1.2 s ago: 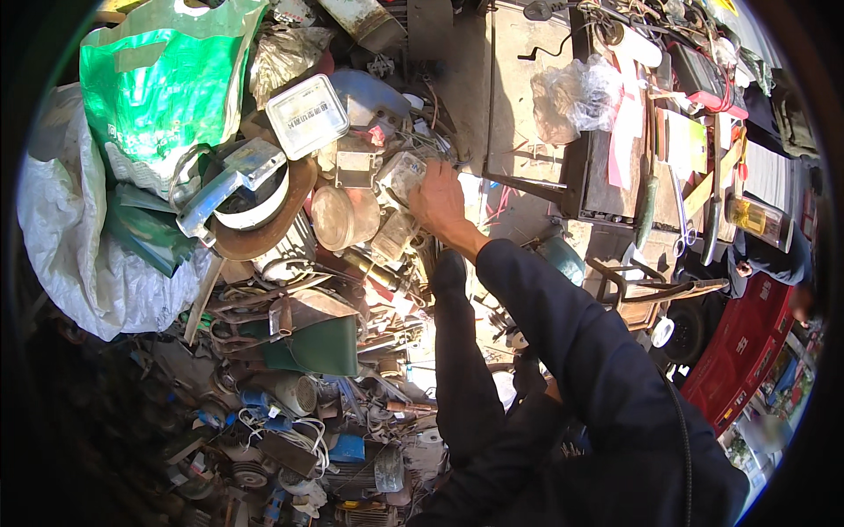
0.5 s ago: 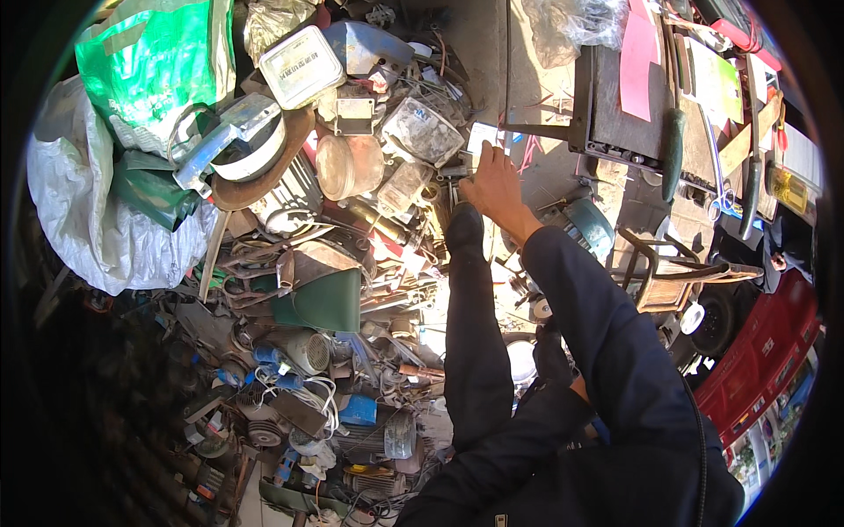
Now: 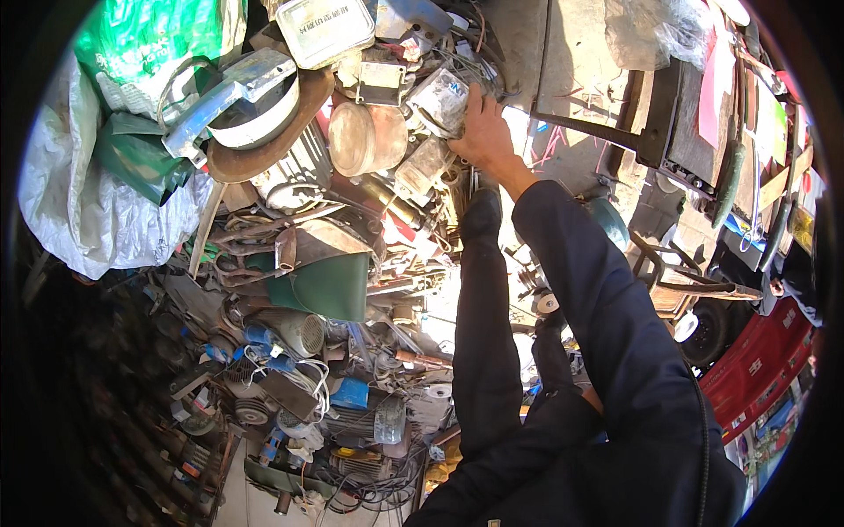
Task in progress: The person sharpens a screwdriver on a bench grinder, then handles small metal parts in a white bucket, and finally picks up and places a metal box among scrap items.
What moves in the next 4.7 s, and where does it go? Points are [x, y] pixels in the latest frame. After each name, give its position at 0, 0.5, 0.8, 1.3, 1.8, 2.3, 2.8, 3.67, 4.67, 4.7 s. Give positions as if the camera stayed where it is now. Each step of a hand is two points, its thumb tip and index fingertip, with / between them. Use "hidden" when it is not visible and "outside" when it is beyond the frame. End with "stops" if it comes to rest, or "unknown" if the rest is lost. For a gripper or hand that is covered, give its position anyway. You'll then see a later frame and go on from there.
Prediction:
small blue and grey metal box: [439, 101] [501, 76] [496, 86] [430, 97] hidden hidden hidden [453, 113] stops
left hand: [642, 398]/[650, 373] [651, 401]/[658, 376] [636, 402]/[643, 378] [591, 401]/[598, 378] [607, 344]/[603, 330] [615, 351]/[618, 335] [632, 357]/[636, 342] [646, 381]/[646, 377] [565, 402]/[559, 400] [558, 404]/[552, 403]
right hand: [452, 142]/[478, 87] [500, 118]/[535, 73] [497, 130]/[535, 83] [447, 162]/[479, 109] [636, 319]/[641, 309] [632, 362]/[626, 350] [640, 358]/[633, 347] [650, 353]/[626, 349] [483, 284]/[488, 280] [481, 284]/[486, 280]

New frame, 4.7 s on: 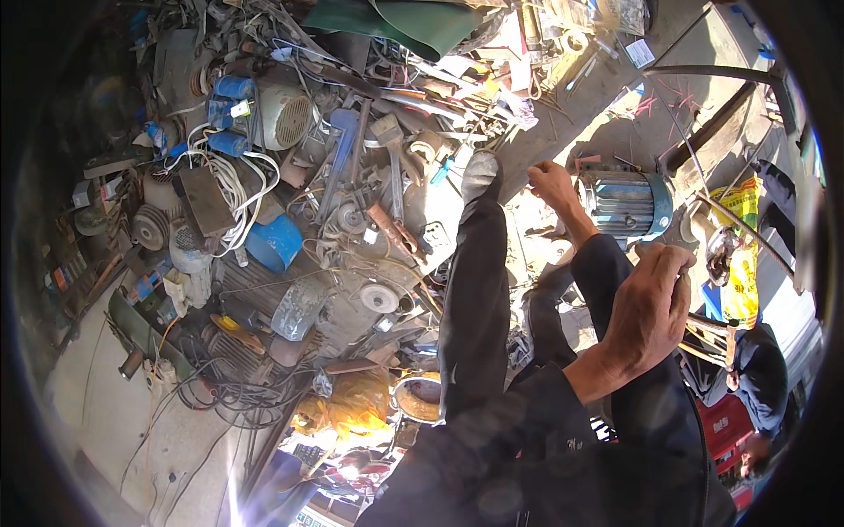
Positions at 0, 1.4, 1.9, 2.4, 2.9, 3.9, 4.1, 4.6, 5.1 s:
curled dark green rubber sheet: [393, 21] [393, 21] [393, 21] outside outside outside stops
left hand: [685, 270]/[688, 258] [507, 228]/[486, 202] [516, 174]/[499, 152] [505, 143]/[485, 122] [502, 133]/[485, 112] [511, 106]/[492, 88] [517, 120]/[501, 101] [613, 173]/[606, 152] [683, 307]/[684, 288]
right hand: [531, 167]/[532, 171] [428, 156]/[429, 139] [467, 80]/[476, 34] outside unknown

